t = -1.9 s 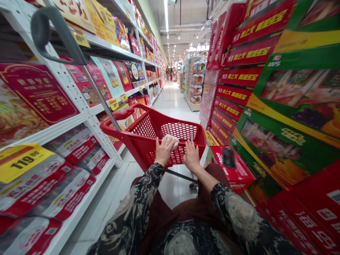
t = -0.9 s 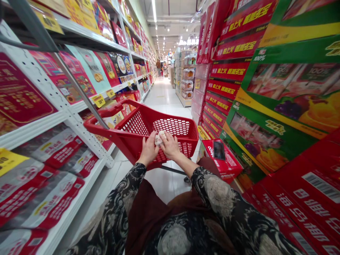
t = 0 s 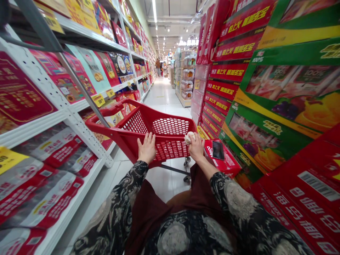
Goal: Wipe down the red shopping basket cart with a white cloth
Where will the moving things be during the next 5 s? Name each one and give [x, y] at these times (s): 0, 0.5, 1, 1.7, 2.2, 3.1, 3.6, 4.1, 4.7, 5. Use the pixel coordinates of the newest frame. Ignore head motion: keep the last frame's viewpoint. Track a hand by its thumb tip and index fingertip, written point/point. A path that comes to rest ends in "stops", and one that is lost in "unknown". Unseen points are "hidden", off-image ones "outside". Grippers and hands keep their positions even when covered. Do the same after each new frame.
white cloth: [189, 138] [182, 137] [187, 136] [187, 134] [179, 134] [195, 131] [185, 133] [175, 135] [189, 133] [184, 133]
right hand: [191, 143]/[189, 135] [181, 141]/[179, 134] [188, 139]/[186, 133] [188, 139]/[185, 132] [181, 139]/[177, 132] [196, 137]/[193, 129] [188, 139]/[183, 131] [178, 141]/[171, 134] [191, 139]/[187, 130] [187, 138]/[183, 130]

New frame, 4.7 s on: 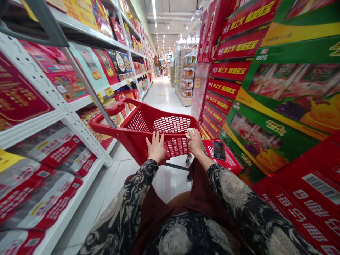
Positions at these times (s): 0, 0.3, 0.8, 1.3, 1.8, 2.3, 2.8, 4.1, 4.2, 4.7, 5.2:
red shopping basket cart: [152, 131] [154, 130] [154, 130] [154, 130] [153, 130] [156, 134] [154, 135] [155, 140] [156, 139] [157, 140] [159, 140]
white cloth: [190, 133] [185, 133] [182, 133] [184, 133] [178, 132] [168, 133] [152, 133] [83, 82] [89, 100] [93, 104] [107, 124]
left hand: [163, 147]/[163, 134] [164, 147]/[164, 133] [167, 147]/[166, 133] [161, 146]/[159, 133] [156, 145]/[155, 132] [149, 145]/[148, 132] [137, 145]/[136, 130] [117, 138]/[109, 121] [116, 139]/[109, 122] [108, 140]/[103, 124] [102, 142]/[103, 125]
right hand: [192, 139]/[188, 130] [187, 138]/[183, 130] [184, 137]/[179, 129] [186, 137]/[183, 129] [181, 137]/[177, 129] [172, 138]/[166, 131] [157, 138]/[150, 131] [89, 94]/[68, 84] [100, 111]/[83, 105] [98, 112]/[85, 106] [112, 128]/[101, 124]

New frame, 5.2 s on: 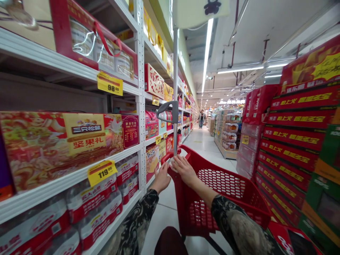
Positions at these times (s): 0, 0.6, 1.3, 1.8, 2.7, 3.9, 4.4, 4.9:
red shopping basket cart: [212, 194] [214, 191] [207, 188] [203, 186] stops
white cloth: [174, 164] [174, 168] [179, 189] [184, 183] [198, 201] [223, 204] [238, 208] [245, 217]
left hand: [167, 178]/[170, 164] [168, 181]/[169, 165] [173, 190]/[174, 173] [178, 199]/[176, 180] [191, 211]/[190, 191] [218, 222]/[219, 200] [229, 222]/[231, 202] [231, 230]/[232, 209]
right hand: [176, 169]/[171, 163] [176, 173]/[171, 167] [176, 201]/[173, 198] [184, 193]/[180, 187] [199, 210]/[195, 202] [224, 212]/[218, 202] [246, 217]/[238, 204] [255, 228]/[244, 213]

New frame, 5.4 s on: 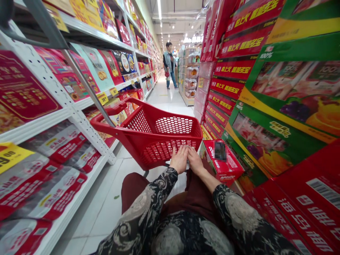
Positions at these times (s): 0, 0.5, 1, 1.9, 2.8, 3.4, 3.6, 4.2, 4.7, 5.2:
white cloth: [189, 150] [191, 148] [185, 141] [168, 147] [148, 136] [142, 136] [141, 140] [141, 140] [159, 137] [166, 133]
left hand: [184, 160]/[188, 147] [185, 156]/[189, 144] [176, 152]/[180, 140] [159, 155]/[162, 142] [141, 148]/[143, 136] [134, 146]/[135, 133] [133, 146]/[134, 133] [135, 140]/[136, 129] [139, 144]/[139, 130] [146, 143]/[145, 129]
right hand: [189, 156]/[183, 149] [194, 153]/[188, 145] [190, 144]/[184, 138] [170, 152]/[163, 148] [152, 140]/[146, 135] [146, 138]/[139, 133] [144, 144]/[138, 139] [141, 144]/[136, 141] [166, 140]/[161, 134] [171, 134]/[167, 129]

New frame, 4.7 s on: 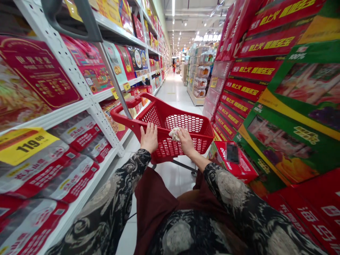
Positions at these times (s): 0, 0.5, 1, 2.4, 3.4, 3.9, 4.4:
red shopping basket cart: [166, 130] [169, 130] [172, 130] [174, 131] [172, 130] [174, 132] [179, 129]
white cloth: [174, 134] [181, 131] [186, 129] [181, 130] [181, 129] [188, 128] [183, 129]
left hand: [156, 139]/[156, 126] [162, 138]/[162, 125] [169, 138]/[169, 125] [176, 142]/[175, 129] [174, 142]/[174, 129] [167, 146]/[175, 136] [166, 139]/[168, 123]
right hand: [181, 137]/[176, 131] [185, 132]/[182, 127] [188, 129]/[187, 124] [186, 134]/[182, 126] [185, 132]/[181, 125] [191, 131]/[188, 124] [187, 132]/[183, 123]

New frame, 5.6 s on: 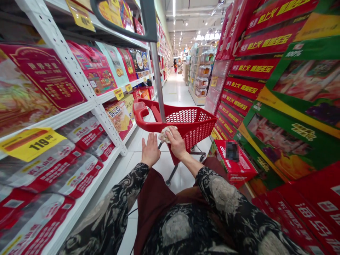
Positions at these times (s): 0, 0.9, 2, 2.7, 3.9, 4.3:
white cloth: [165, 135] [169, 144] [171, 136] [173, 141] [170, 140] [170, 133]
left hand: [157, 149]/[156, 134] [165, 155]/[163, 140] [164, 150]/[159, 136] [165, 153]/[161, 139] [168, 150]/[162, 136] [166, 145]/[159, 131]
right hand: [169, 137]/[164, 131] [173, 146]/[170, 141] [175, 139]/[172, 132] [177, 143]/[173, 137] [172, 143]/[169, 137] [173, 137]/[171, 130]

